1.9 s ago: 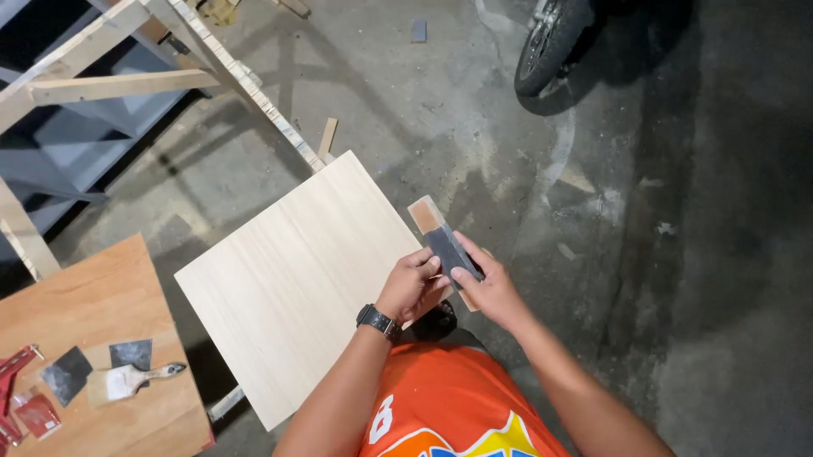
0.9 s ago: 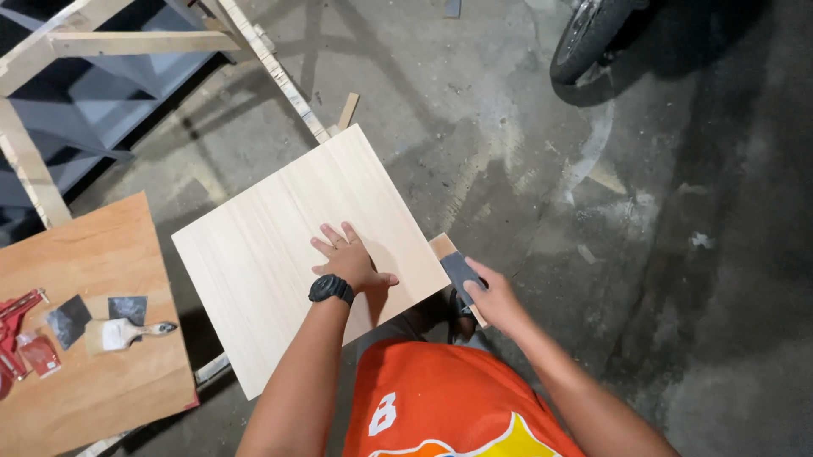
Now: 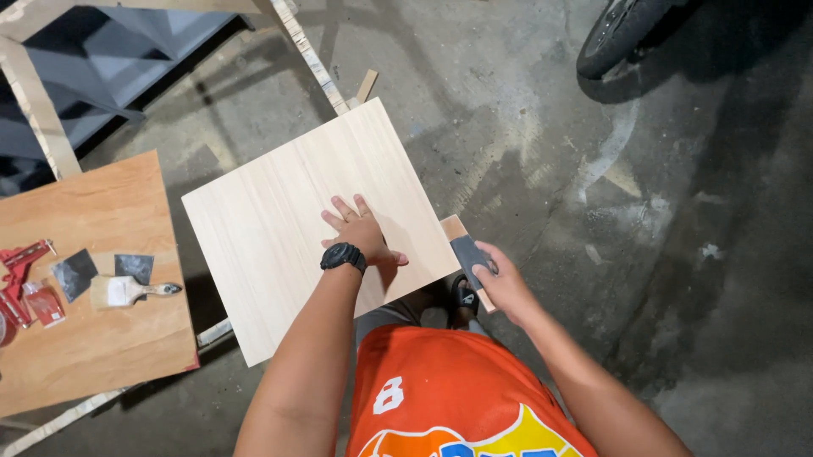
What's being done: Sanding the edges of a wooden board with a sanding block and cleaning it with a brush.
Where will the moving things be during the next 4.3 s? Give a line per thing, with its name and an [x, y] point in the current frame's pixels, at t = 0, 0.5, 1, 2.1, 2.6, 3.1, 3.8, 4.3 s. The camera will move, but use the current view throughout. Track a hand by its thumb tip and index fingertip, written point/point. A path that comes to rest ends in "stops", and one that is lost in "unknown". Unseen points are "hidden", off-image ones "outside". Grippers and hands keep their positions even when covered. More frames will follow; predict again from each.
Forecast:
wooden sanding block wrapped in gray sandpaper: [470, 260] [470, 260] [464, 248] [469, 258] [467, 256] [463, 247] [457, 238] [462, 248]
right hand: [478, 266]/[479, 240] [470, 265]/[477, 245] [463, 257]/[470, 234] [466, 266]/[475, 244] [467, 262]/[476, 239] [463, 254]/[471, 232] [461, 244]/[471, 223] [463, 255]/[471, 234]

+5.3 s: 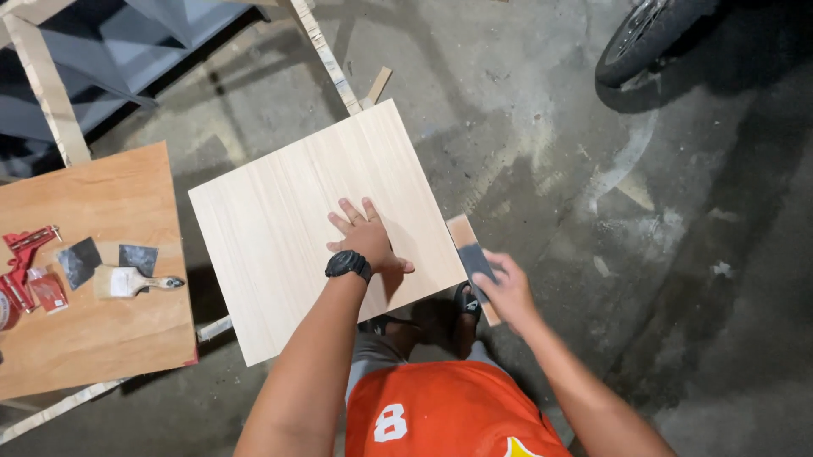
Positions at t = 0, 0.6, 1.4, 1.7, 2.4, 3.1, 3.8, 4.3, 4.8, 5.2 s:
wooden sanding block wrapped in gray sandpaper: [476, 267] [478, 274] [444, 200] [473, 268] [456, 238] [450, 229] [465, 262] [450, 229] [438, 205] [448, 226]
right hand: [475, 274]/[485, 253] [478, 280]/[487, 257] [449, 205]/[460, 184] [472, 275]/[483, 252] [456, 246]/[467, 224] [451, 237]/[459, 216] [464, 269]/[474, 248] [450, 237]/[459, 214] [438, 211]/[446, 190] [447, 234]/[458, 213]

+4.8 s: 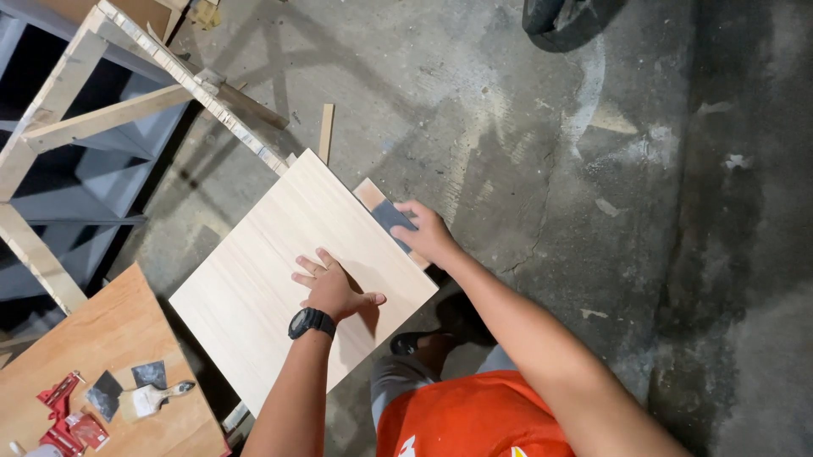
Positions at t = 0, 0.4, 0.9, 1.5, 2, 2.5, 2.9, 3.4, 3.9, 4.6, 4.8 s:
wooden sanding block wrapped in gray sandpaper: [393, 222] [409, 238] [427, 254] [438, 263] [333, 148] [418, 236] [335, 150] [334, 145] [329, 141] [351, 165] [336, 151]
right hand: [394, 228]/[396, 205] [410, 246]/[415, 222] [432, 262]/[436, 238] [445, 270]/[447, 244] [333, 153]/[336, 131] [420, 242]/[426, 218] [336, 157]/[338, 134] [336, 149]/[340, 128] [331, 146]/[335, 125] [351, 173]/[357, 149] [336, 160]/[341, 137]

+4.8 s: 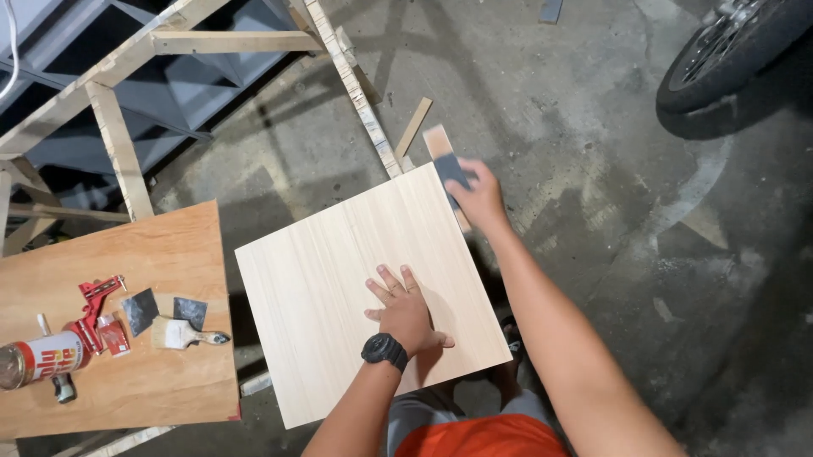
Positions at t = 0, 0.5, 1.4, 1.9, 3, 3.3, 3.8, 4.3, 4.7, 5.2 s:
wooden sanding block wrapped in gray sandpaper: [450, 175] [447, 174] [467, 223] [515, 346] [512, 344] [481, 264] [439, 293] [217, 381] [174, 376] [180, 369]
left hand: [453, 348]/[402, 270] [454, 351]/[403, 272] [451, 351]/[403, 274] [452, 351]/[401, 272] [453, 350]/[401, 273] [452, 352]/[397, 272] [392, 392]/[388, 374] [273, 426]/[277, 415] [245, 426]/[250, 416] [229, 419]/[235, 400]
right hand: [447, 185]/[459, 162] [444, 181]/[455, 159] [465, 235]/[476, 211] [519, 361]/[527, 330] [513, 357]/[520, 328] [478, 277]/[492, 253] [447, 298]/[447, 273] [226, 381]/[211, 365] [184, 377]/[178, 365] [210, 339]/[215, 322]

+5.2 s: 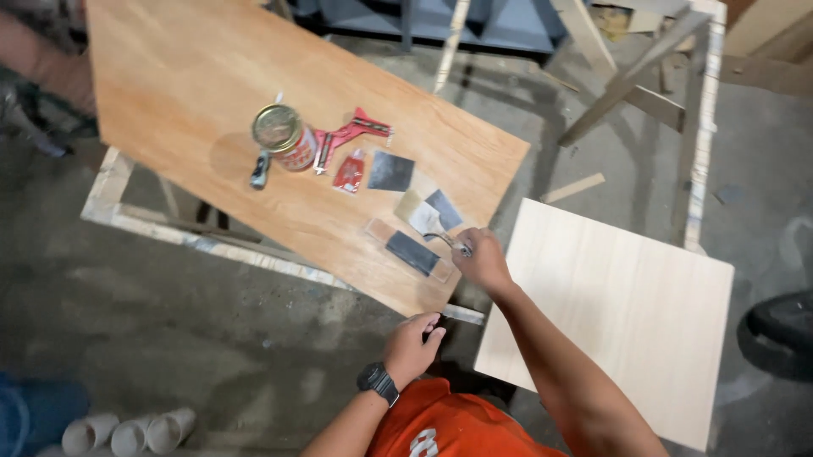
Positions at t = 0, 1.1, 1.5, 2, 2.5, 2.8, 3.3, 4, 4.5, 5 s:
paintbrush with pale bristles: [431, 225] outside [755, 408] [757, 416] [739, 434] [740, 297] [766, 289] [719, 388] [766, 336] [752, 294]
left hand: [441, 330]/[439, 315] [633, 415]/[624, 334] [635, 409]/[618, 326] [664, 428]/[640, 332] [673, 396]/[652, 308] [675, 401]/[651, 311] [691, 404]/[663, 312] [679, 401]/[657, 312] [677, 403]/[653, 312] [686, 403]/[659, 312]
right hand: [456, 250]/[460, 239] outside [811, 425]/[793, 419] [787, 428]/[785, 425] [773, 419]/[762, 428] [798, 313]/[773, 311] outside/[809, 301] [750, 374]/[744, 383] outside/[803, 346] [792, 293]/[785, 297]

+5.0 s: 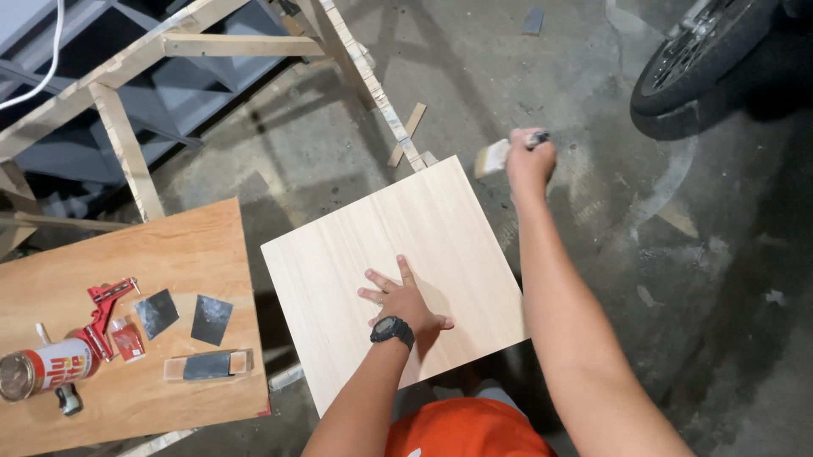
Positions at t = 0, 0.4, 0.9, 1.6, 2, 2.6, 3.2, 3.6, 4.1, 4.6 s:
paintbrush with pale bristles: [503, 152] [416, 210] [432, 247] [385, 303] [403, 241] [302, 285] [326, 261] [386, 188] [444, 310] [470, 288]
left hand: [456, 324]/[398, 258] [457, 325]/[398, 258] [433, 314]/[414, 274] [429, 386]/[423, 396] [397, 379]/[395, 377] [337, 436]/[328, 413] [312, 374]/[295, 349] [343, 367]/[323, 329] [381, 378]/[345, 310] [388, 376]/[346, 308]
right hand: [518, 131]/[522, 135] [420, 194]/[420, 187] [434, 277]/[428, 273] [396, 303]/[391, 300] [417, 259]/[411, 248] [311, 292]/[307, 281] [345, 267]/[342, 261] [396, 200]/[395, 190] [444, 304]/[445, 306] [488, 313]/[483, 308]

